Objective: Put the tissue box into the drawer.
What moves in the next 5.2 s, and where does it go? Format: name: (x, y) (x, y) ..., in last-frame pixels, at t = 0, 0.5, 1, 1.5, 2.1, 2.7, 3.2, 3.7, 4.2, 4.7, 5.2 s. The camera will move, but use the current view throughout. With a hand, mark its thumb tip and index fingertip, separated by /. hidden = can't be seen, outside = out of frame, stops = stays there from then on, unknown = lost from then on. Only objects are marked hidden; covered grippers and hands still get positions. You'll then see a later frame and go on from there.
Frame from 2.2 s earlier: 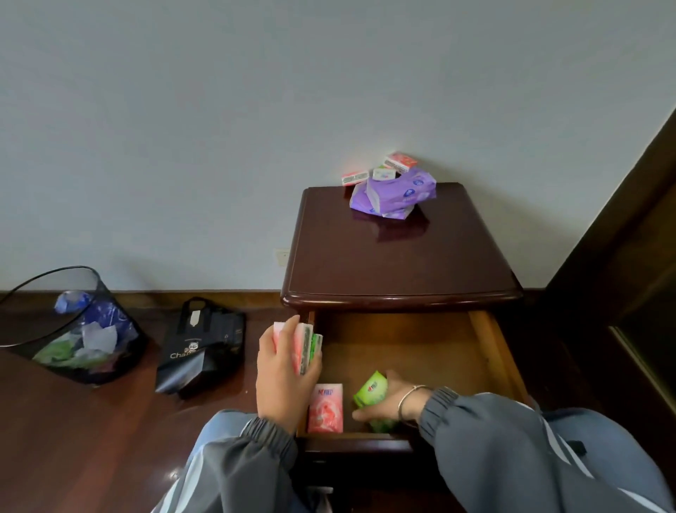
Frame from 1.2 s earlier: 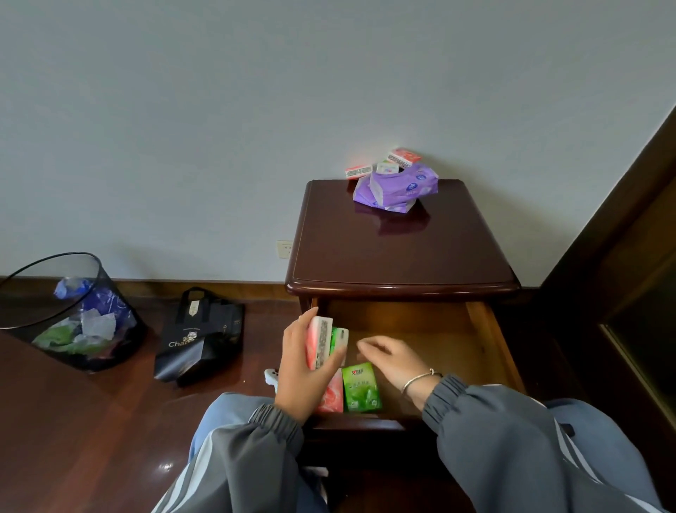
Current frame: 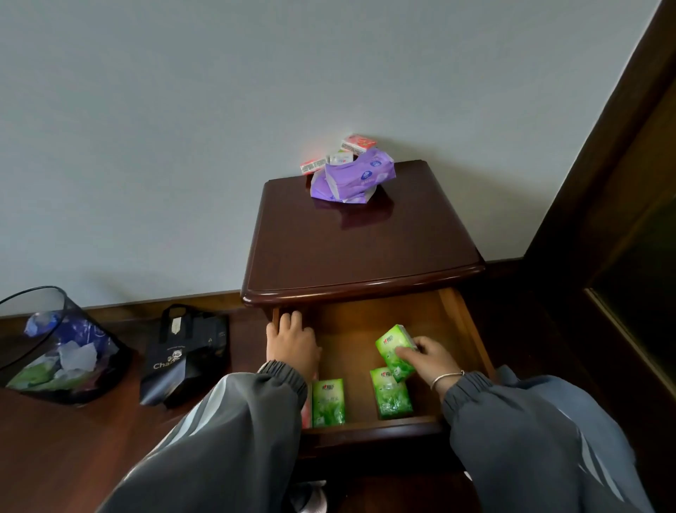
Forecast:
green pocket tissue pack: (391, 392) (396, 392) (332, 393) (328, 398) stops
green pocket tissue pack: (397, 351) (418, 339) (412, 340) (395, 347) (341, 347) (327, 357) stops
green pocket tissue pack: (340, 158) (340, 158) (340, 158) (340, 158) (340, 158) (340, 158) (340, 158) (340, 158) (361, 153) (379, 149) (376, 135)
pink pocket tissue pack: (358, 144) (358, 144) (358, 144) (358, 144) (358, 144) (358, 144) (358, 144) (358, 144) (364, 144) (371, 155) (371, 145)
left hand: (319, 339)/(308, 334) (394, 409)/(390, 364) (338, 415)/(341, 360) (311, 364)/(308, 332) (280, 366)/(267, 342) (279, 364)/(274, 342) (274, 245)/(269, 231) (343, 132)/(328, 142) (374, 143)/(362, 154) (378, 164)/(367, 151) (377, 147)/(364, 134)
right hand: (394, 348)/(399, 348) (416, 332)/(417, 337) (411, 335)/(415, 337) (394, 346)/(401, 340) (346, 340)/(355, 350) (348, 343)/(344, 345) (409, 231)/(424, 210) (397, 228)/(409, 215) (399, 236)/(413, 230) (399, 235)/(413, 227) (400, 236)/(413, 224)

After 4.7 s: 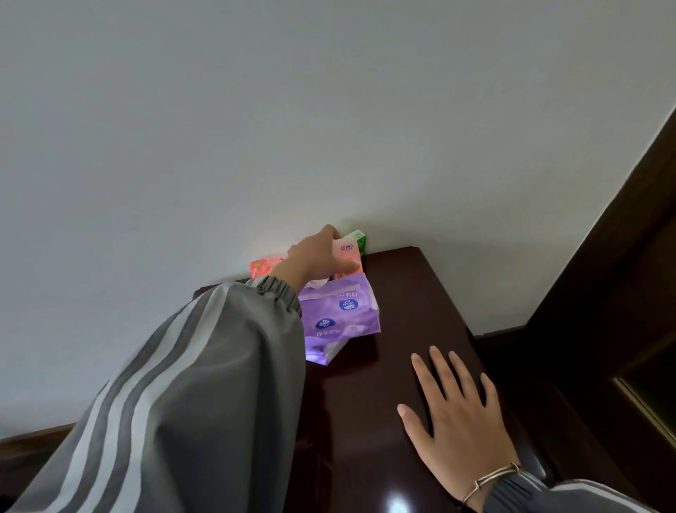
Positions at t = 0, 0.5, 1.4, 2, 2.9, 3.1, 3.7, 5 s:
green pocket tissue pack: (356, 240) (351, 223) (227, 455) outside outside outside outside outside
pink pocket tissue pack: (346, 257) (345, 246) outside outside outside outside outside outside
left hand: (357, 267)/(339, 244) (353, 245)/(334, 224) (197, 504)/(226, 490) outside outside outside outside outside
right hand: (405, 413)/(420, 377) (405, 411)/(419, 371) (437, 439)/(424, 416) outside outside outside outside outside

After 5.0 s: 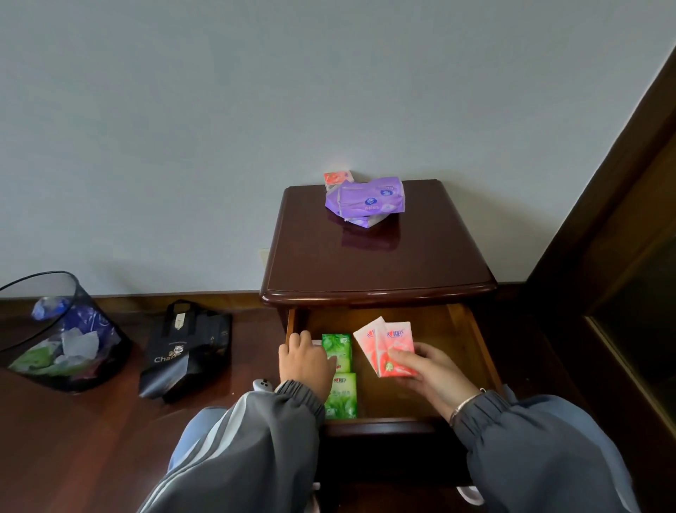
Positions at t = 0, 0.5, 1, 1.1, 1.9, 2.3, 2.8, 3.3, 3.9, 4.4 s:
pink pocket tissue pack: (370, 343) (310, 344) (308, 347) (313, 346) (306, 344) (302, 343) (305, 346) stops
pink pocket tissue pack: (396, 349) (334, 341) (330, 322) (348, 319) (379, 364) (365, 358) stops
flat purple soft tissue pack: (369, 197) (369, 197) (369, 197) (369, 197) (369, 197) (369, 197) (369, 197) (364, 195) (409, 217) (410, 214)
purple tissue pack with white tissue sticking out: (361, 219) (361, 219) (361, 219) (361, 219) (361, 219) (361, 219) (361, 219) (361, 219) (379, 210) (378, 208)
left hand: (336, 351)/(317, 352) (284, 348)/(279, 333) (325, 356)/(296, 325) (332, 353)/(308, 317) (331, 351)/(334, 318) (329, 359)/(336, 329) (331, 345)/(341, 319) (318, 217)/(321, 196) (335, 185)/(329, 167) (345, 192)/(333, 185)
right hand: (387, 353)/(390, 347) (324, 343)/(336, 346) (326, 323)/(329, 334) (343, 319)/(346, 332) (386, 363)/(390, 352) (377, 361)/(376, 347) (396, 334)/(390, 318) (362, 208)/(369, 176) (393, 235)/(389, 208) (391, 237)/(389, 208)

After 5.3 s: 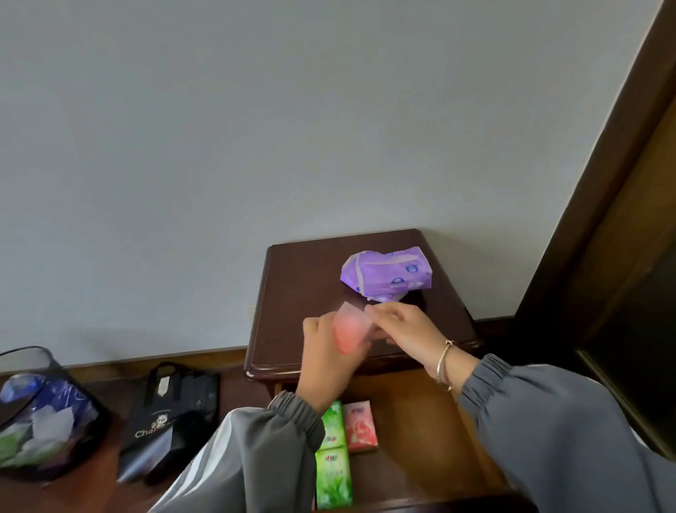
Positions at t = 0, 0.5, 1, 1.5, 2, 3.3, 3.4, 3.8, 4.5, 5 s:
pink pocket tissue pack: (360, 426) (360, 426) (360, 426) (365, 443) (369, 460) hidden hidden hidden hidden hidden
pink pocket tissue pack: (352, 327) (457, 342) (425, 383) (367, 424) (367, 435) (367, 475) stops
flat purple soft tissue pack: (391, 272) (399, 268) (384, 259) (269, 308) (277, 330) (302, 341) (308, 347) (398, 437) (531, 371) (503, 426)
purple tissue pack with white tissue sticking out: (372, 289) (372, 289) (372, 289) (372, 289) (372, 289) (372, 289) (372, 289) (372, 289) (378, 273) (351, 265)
left hand: (366, 344)/(344, 316) (379, 296)/(377, 264) (346, 273)/(345, 279) (242, 328)/(240, 336) (256, 343)/(252, 353) (282, 348)/(278, 357) (286, 352)/(284, 361) (362, 416)/(365, 419) (399, 297)/(388, 285) (345, 289)/(335, 301)
right hand: (367, 311)/(362, 320) (471, 332)/(472, 330) (437, 369)/(436, 366) (370, 400)/(371, 398) (367, 415)/(371, 418) (363, 461)/(373, 458) (365, 455)/(373, 435) (426, 368)/(419, 382) (538, 391)/(533, 382) (509, 425)/(504, 424)

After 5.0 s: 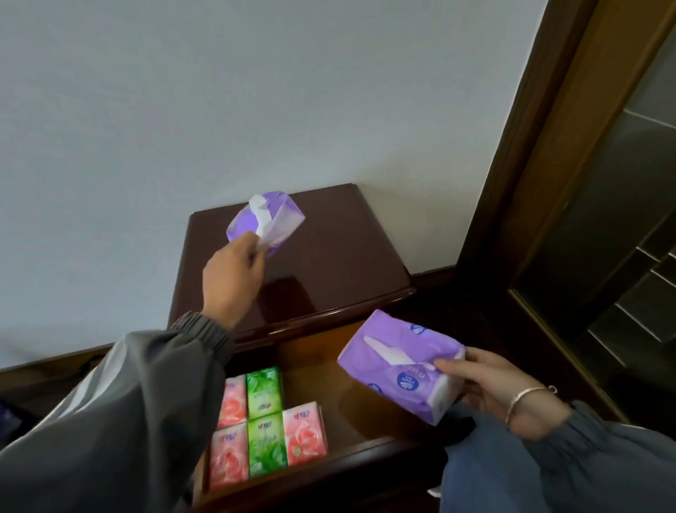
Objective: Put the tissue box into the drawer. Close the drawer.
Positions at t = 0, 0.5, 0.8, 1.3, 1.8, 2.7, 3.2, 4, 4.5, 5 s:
flat purple soft tissue pack: (401, 365) (309, 441) (312, 444) outside outside outside outside hidden hidden hidden
purple tissue pack with white tissue sticking out: (265, 221) (213, 301) (214, 325) (307, 360) (368, 381) (360, 378) (365, 380) hidden hidden hidden
upper wooden drawer: (315, 402) (315, 402) (315, 402) (315, 402) (315, 402) (315, 402) (309, 399) (305, 341) stops
lower wooden drawer filled with tissue packs: hidden outside outside outside outside outside outside outside (307, 453) (301, 430)
left hand: (261, 248)/(249, 262) (205, 342)/(194, 362) (206, 366)/(191, 393) (291, 422)/(296, 415) (311, 433)/(311, 405) (244, 453)/(221, 408) outside/(214, 424) (231, 365)/(208, 326) (239, 503)/outside (198, 481)/(225, 471)
right hand: (432, 363)/(431, 363) (360, 411)/(381, 380) (358, 406)/(359, 378) (371, 349)/(354, 378) (393, 399)/(391, 386) (351, 404)/(346, 376) (389, 457)/(378, 360) (354, 331)/(364, 285) (416, 444)/(438, 437) (438, 399)/(424, 414)

